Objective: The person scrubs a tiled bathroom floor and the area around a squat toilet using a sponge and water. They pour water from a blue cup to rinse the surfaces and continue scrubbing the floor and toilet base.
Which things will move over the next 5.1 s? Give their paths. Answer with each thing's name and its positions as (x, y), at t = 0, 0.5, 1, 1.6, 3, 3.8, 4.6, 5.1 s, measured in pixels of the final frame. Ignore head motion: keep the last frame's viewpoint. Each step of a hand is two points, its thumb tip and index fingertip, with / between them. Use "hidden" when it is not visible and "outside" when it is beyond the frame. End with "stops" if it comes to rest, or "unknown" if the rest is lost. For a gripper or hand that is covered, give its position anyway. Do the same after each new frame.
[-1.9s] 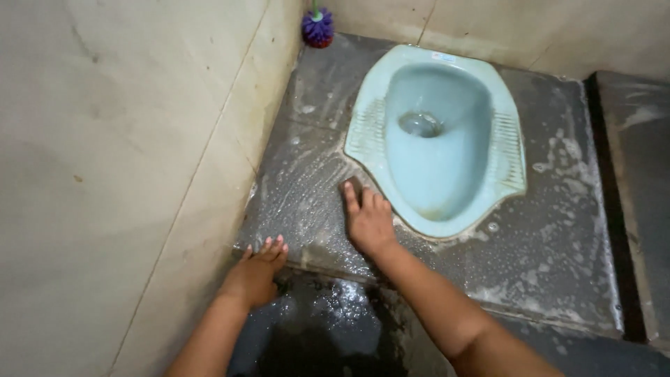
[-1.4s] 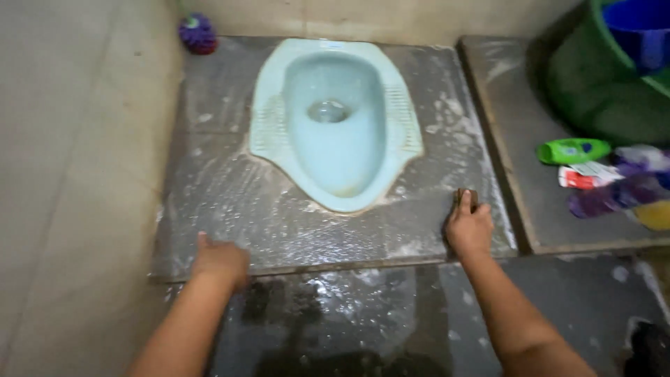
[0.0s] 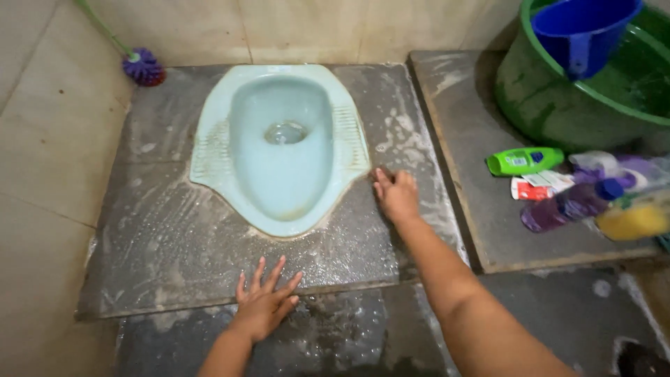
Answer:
small brown scrubbing sponge: (382, 179) (349, 192) (339, 235) (386, 227) (307, 290) (263, 293) (343, 271) (391, 245)
left hand: (297, 298)/(302, 273) (298, 297)/(301, 273) (298, 301)/(299, 275) (303, 301)/(302, 272) (223, 321)/(240, 288) (228, 315)/(245, 284) (275, 297)/(263, 262) (309, 284)/(303, 254)
right hand: (368, 173)/(376, 181) (348, 191)/(347, 202) (338, 216)/(347, 239) (380, 221)/(389, 243) (316, 294)/(298, 289) (280, 297)/(260, 295) (342, 260)/(345, 255) (388, 236)/(389, 254)

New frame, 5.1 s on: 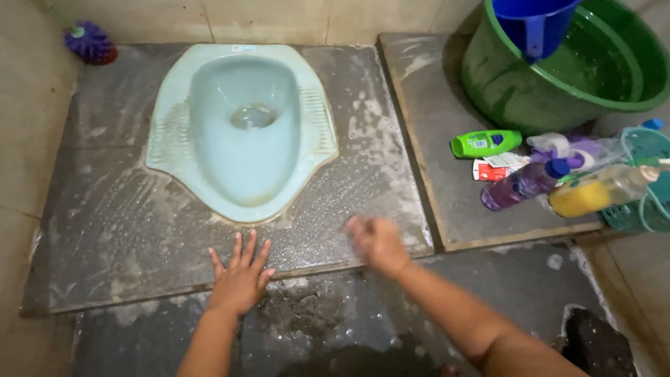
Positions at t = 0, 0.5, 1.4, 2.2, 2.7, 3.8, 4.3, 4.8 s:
small brown scrubbing sponge: (356, 227) (376, 190) (336, 196) (316, 233) (297, 232) (346, 237) (345, 221) (422, 165)
left hand: (276, 269)/(270, 240) (275, 271)/(272, 241) (273, 273)/(265, 239) (263, 273)/(261, 245) (181, 286)/(169, 257) (331, 248)/(348, 234) (330, 252)/(325, 217) (370, 248)/(368, 201)
right hand: (352, 218)/(354, 236) (362, 187)/(366, 198) (326, 193)/(333, 207) (309, 232)/(313, 236) (295, 238)/(297, 224) (473, 101)/(483, 92) (365, 231)/(345, 213) (410, 189)/(413, 163)

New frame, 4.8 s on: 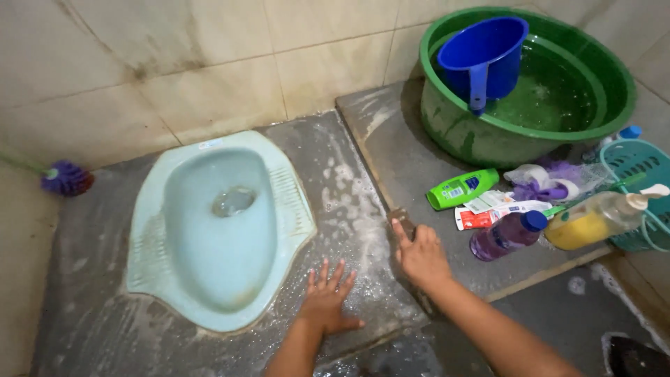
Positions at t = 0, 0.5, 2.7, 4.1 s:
small brown scrubbing sponge: (401, 223) (388, 201) (351, 120) (405, 139)
left hand: (363, 329)/(354, 273) (370, 302)/(363, 248) (366, 246)/(366, 227) (350, 284)/(364, 231)
right hand: (394, 250)/(392, 222) (383, 216)/(380, 191) (356, 122)/(358, 113) (403, 142)/(412, 127)

